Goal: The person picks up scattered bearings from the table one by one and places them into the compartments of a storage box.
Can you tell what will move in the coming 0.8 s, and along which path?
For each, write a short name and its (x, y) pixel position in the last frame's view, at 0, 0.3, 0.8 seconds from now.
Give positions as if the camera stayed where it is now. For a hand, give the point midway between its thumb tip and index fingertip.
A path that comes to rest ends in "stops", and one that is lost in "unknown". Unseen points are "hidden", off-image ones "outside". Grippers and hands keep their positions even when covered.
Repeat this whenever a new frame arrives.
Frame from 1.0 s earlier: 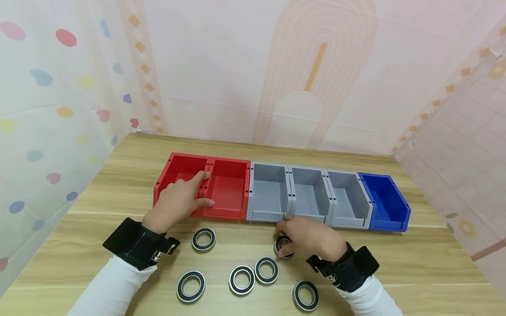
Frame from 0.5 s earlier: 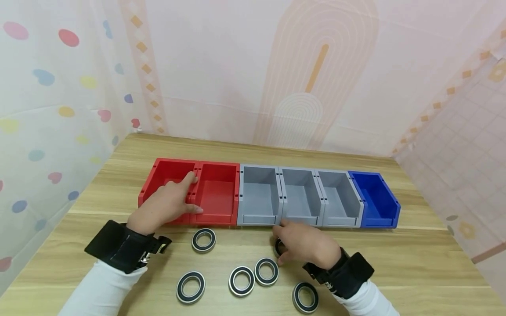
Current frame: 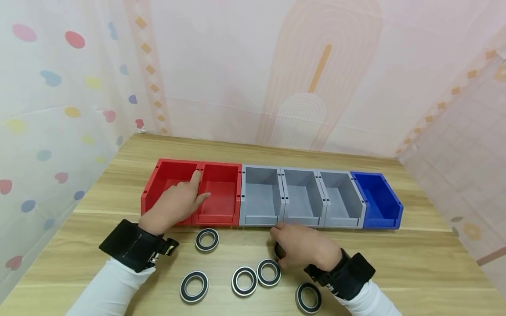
black and silver ball bearing: (284, 249) (286, 232) (291, 200)
right hand: (266, 250) (267, 234) (272, 200)

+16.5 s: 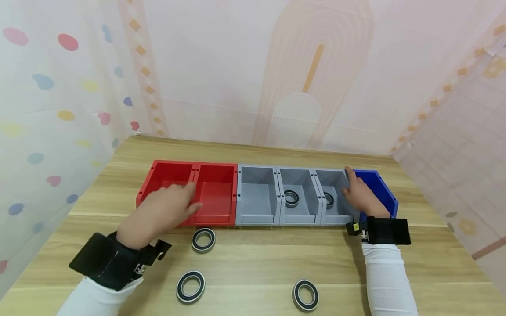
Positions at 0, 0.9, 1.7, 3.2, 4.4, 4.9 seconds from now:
black and silver ball bearing: (203, 240) (206, 241) (236, 229) (261, 199) (257, 199) (257, 199)
left hand: (188, 204) (203, 241) (232, 230) (253, 197) (259, 224) (289, 292)

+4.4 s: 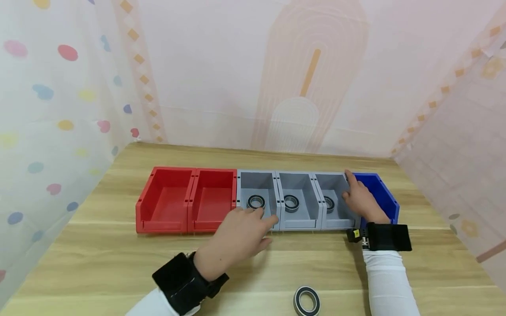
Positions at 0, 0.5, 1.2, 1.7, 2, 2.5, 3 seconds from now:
black and silver ball bearing: (307, 302) (307, 302) (308, 301) (309, 302) (303, 290) (294, 273) (263, 233)
left hand: (259, 230) (290, 298) (305, 315) outside outside (289, 280) (260, 232)

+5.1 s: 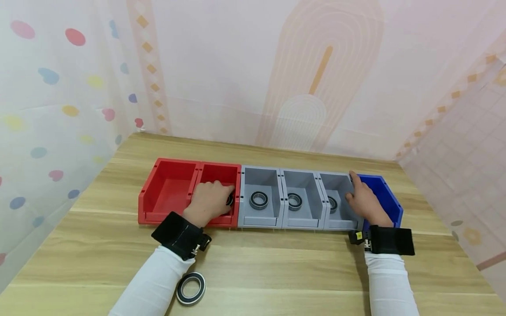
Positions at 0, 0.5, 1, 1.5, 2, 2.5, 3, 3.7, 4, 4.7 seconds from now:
black and silver ball bearing: (191, 288) (191, 288) (191, 288) (191, 288) (195, 290) (197, 286) (204, 250) (185, 195) (180, 186) (178, 197)
left hand: (219, 200) (218, 199) (219, 212) (198, 271) (190, 284) (194, 282) (203, 249) (179, 195) (170, 188) (171, 200)

